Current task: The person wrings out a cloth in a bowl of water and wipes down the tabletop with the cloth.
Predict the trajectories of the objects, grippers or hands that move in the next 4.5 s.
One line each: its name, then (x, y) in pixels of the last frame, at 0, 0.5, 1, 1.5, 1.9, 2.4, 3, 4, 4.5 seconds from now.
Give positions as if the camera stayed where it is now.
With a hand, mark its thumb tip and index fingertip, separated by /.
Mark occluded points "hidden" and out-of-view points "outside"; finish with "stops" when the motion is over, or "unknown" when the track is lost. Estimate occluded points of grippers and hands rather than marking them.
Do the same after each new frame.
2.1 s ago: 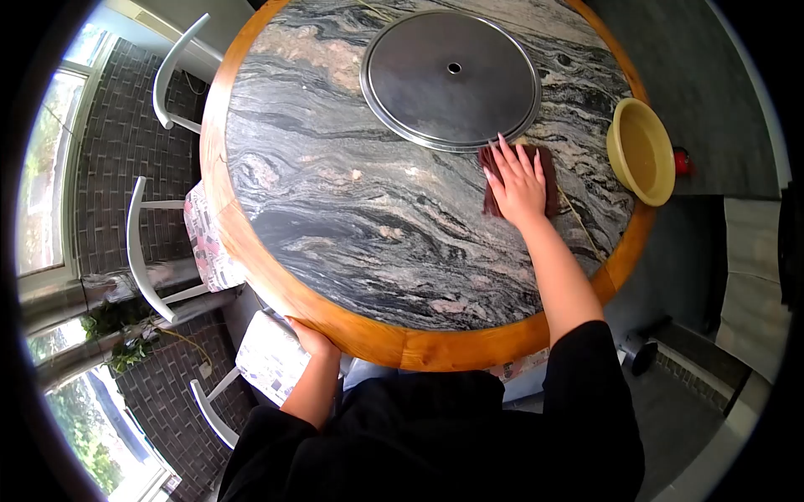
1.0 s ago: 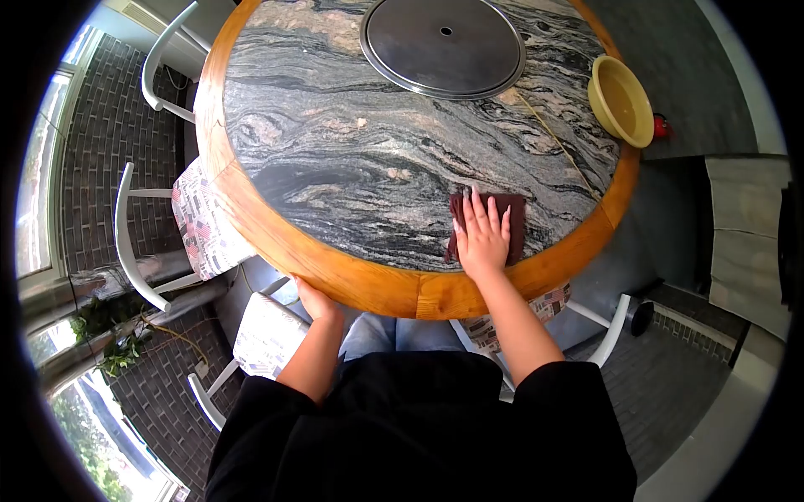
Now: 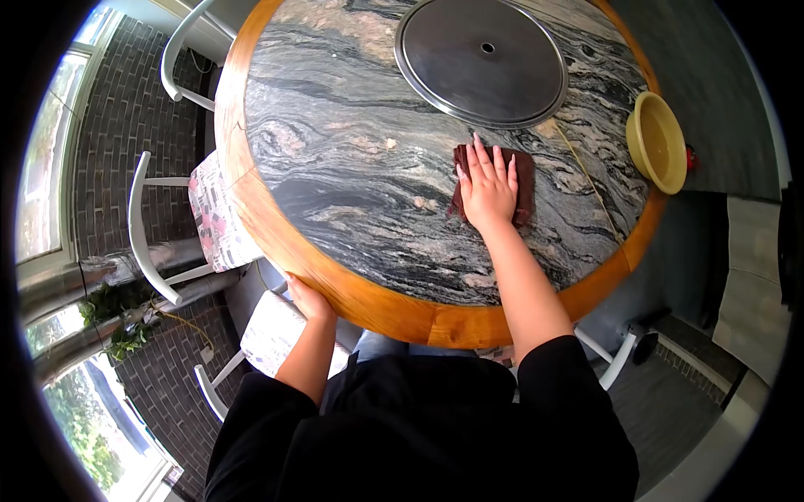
dark brown cloth: (494, 186) (490, 150) (474, 193) (441, 261) (424, 284) (428, 221) (456, 128) (412, 209) (376, 253)
left hand: (287, 275)/(296, 266) (288, 275)/(291, 269) (290, 275)/(292, 265) (290, 274)/(294, 263) (289, 273)/(293, 263) (290, 274)/(290, 266) (290, 275)/(290, 269) (235, 219)/(249, 210) (229, 184)/(238, 182)
right hand: (462, 172)/(470, 146) (460, 134)/(470, 107) (443, 183)/(457, 155) (409, 255)/(422, 229) (394, 291)/(397, 264) (400, 216)/(395, 190) (428, 117)/(430, 91) (409, 232)/(406, 213) (363, 253)/(385, 263)

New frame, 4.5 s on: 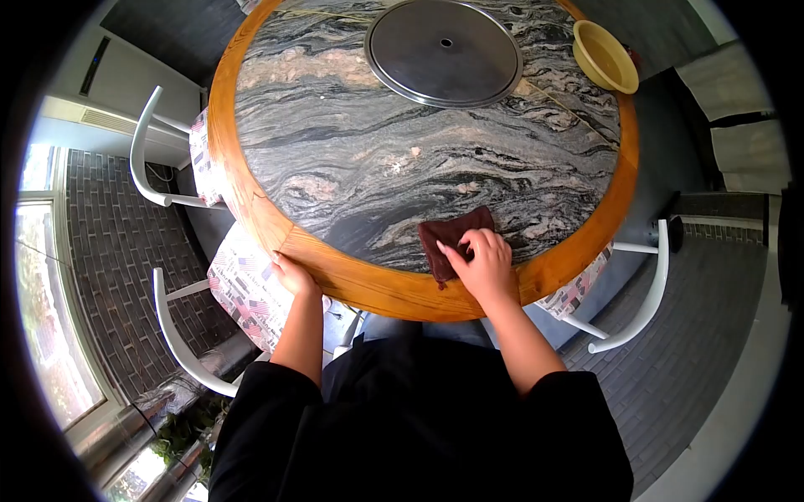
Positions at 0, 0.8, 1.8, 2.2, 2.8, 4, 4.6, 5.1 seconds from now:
dark brown cloth: (457, 241) (475, 202) (475, 199) (472, 226) (440, 125) (318, 233) (324, 216) (365, 149)
left hand: (273, 253)/(278, 250) (272, 252)/(277, 252) (271, 259)/(274, 253) (272, 259)/(276, 254) (274, 250)/(276, 255) (239, 242)/(250, 235) (224, 203)/(238, 201) (223, 199)/(236, 204)
right hand: (447, 247)/(468, 245) (472, 196)/(476, 191) (473, 194)/(475, 190) (470, 217)/(474, 214) (438, 108)/(447, 107) (319, 230)/(322, 229) (325, 206)/(328, 207) (361, 135)/(367, 134)

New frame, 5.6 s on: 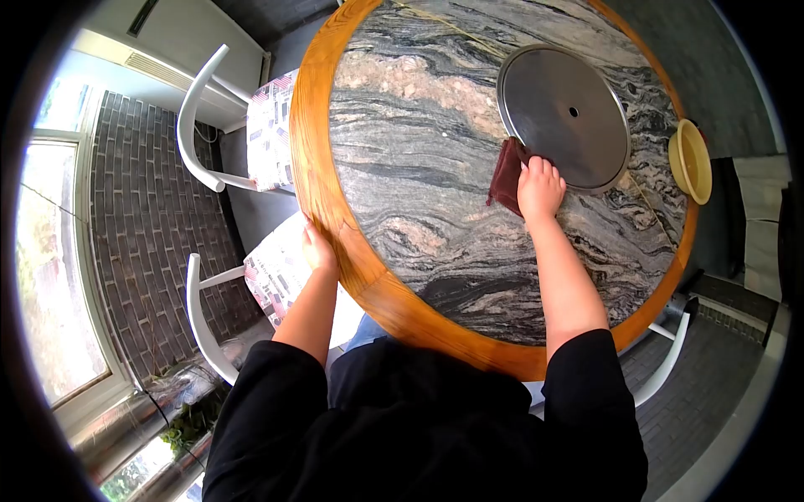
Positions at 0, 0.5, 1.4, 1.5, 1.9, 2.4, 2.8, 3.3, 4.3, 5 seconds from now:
dark brown cloth: (518, 178) (456, 197) (431, 200) (475, 186) (527, 170) (534, 171) (513, 184) (425, 256) (542, 232) (425, 228)
right hand: (524, 168)/(532, 168) (453, 187)/(461, 190) (437, 189)/(440, 189) (481, 175)/(483, 176) (526, 162)/(541, 155) (510, 182)/(538, 157) (483, 194)/(501, 185) (395, 286)/(404, 248) (573, 231)/(555, 212) (403, 254)/(410, 214)

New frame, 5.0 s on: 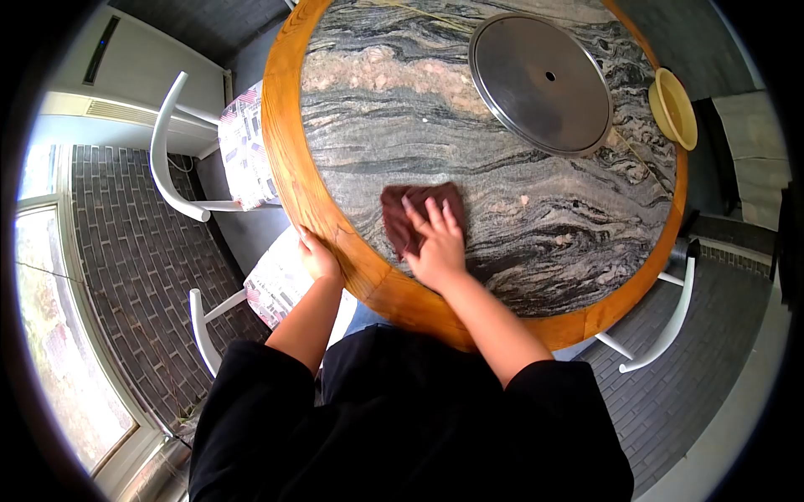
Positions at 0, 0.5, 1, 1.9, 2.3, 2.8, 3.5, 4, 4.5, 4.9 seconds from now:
dark brown cloth: (422, 220) (407, 219) (520, 96) (337, 161) (340, 150) (372, 134) (364, 139) (477, 99) (492, 82) (370, 75)
left hand: (299, 228)/(310, 229) (299, 233)/(306, 229) (244, 164)/(253, 161) (262, 101)/(267, 109) stops
right hand: (405, 249)/(404, 208) (417, 232)/(398, 211) (519, 106)/(534, 73) (307, 199)/(316, 156) (329, 164)/(326, 147) (378, 137)/(383, 111) (361, 166)/(357, 134) (534, 107)/(490, 76) (467, 89)/(496, 76) (348, 93)/(343, 74)

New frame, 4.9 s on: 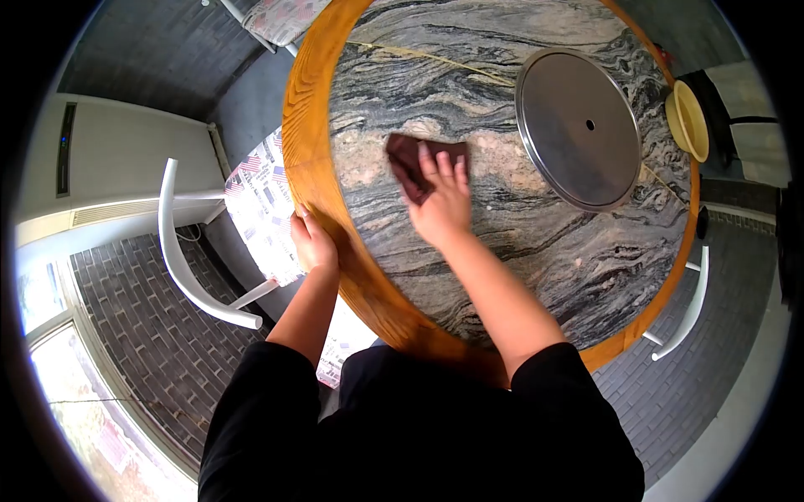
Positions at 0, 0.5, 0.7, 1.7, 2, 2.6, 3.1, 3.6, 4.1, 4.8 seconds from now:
dark brown cloth: (426, 167) (385, 194) (415, 180) (423, 106) (351, 135) (400, 257) (387, 251) (351, 114) (358, 47) (373, 167)
right hand: (405, 192)/(393, 168) (401, 215)/(387, 185) (427, 199)/(411, 178) (400, 122)/(423, 89) (349, 165)/(338, 122) (407, 289)/(382, 253) (391, 272)/(379, 241) (353, 117)/(357, 86) (354, 69)/(345, 47) (377, 198)/(361, 166)

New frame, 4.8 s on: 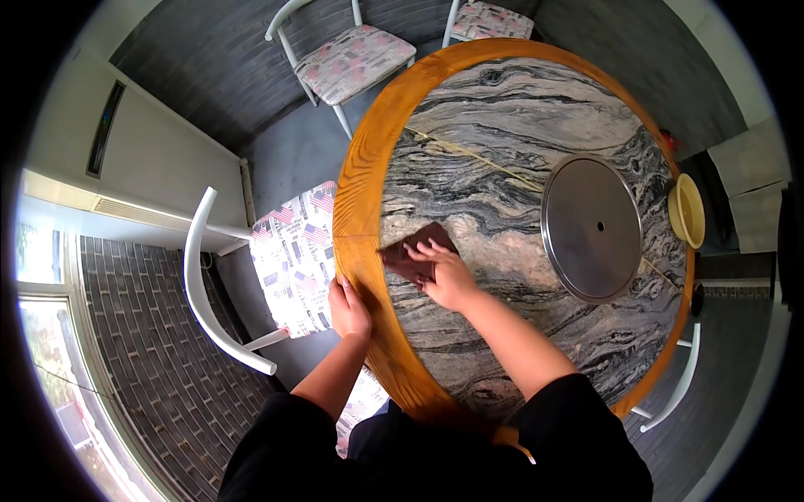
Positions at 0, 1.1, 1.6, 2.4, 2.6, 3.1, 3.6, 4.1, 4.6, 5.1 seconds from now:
dark brown cloth: (418, 254) (479, 155) (401, 181) (452, 335) (528, 261) (521, 154) (455, 108) (423, 155) (425, 228) (445, 124)
right hand: (418, 281)/(408, 251) (447, 155)/(465, 154) (389, 202)/(380, 179) (445, 353)/(434, 342) (555, 249)/(536, 240) (499, 151)/(519, 145) (436, 115)/(443, 107) (417, 178)/(418, 163) (425, 254)/(419, 232) (437, 116)/(434, 104)

